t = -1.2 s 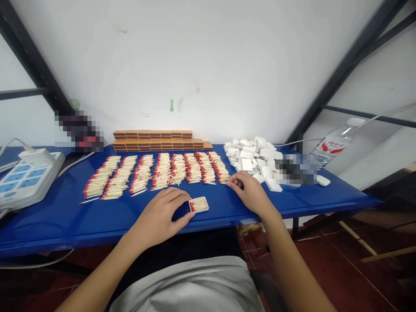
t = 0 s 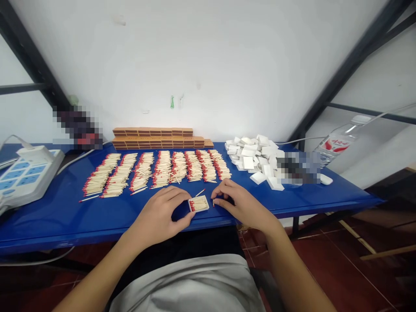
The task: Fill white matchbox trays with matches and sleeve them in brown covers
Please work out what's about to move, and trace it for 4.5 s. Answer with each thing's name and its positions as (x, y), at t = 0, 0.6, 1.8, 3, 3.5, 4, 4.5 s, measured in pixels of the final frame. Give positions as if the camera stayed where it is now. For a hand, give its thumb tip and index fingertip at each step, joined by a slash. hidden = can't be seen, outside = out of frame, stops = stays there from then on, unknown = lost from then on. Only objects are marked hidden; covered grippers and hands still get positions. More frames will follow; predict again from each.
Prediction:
white matchbox tray with matches: (199, 204) (199, 206) (207, 215) (200, 205) (200, 206) (200, 205) (198, 203)
red-tipped match: (213, 202) (207, 192) (210, 187) (206, 187) (202, 186) (203, 187) (197, 199)
left hand: (192, 212)/(193, 201) (193, 213)/(193, 203) (197, 220)/(206, 207) (192, 213)/(194, 203) stops
right hand: (216, 200)/(214, 202) (213, 190)/(215, 194) (213, 188)/(219, 194) (212, 190)/(215, 195) (207, 188)/(209, 189) (209, 186)/(211, 190) (200, 203)/(201, 204)

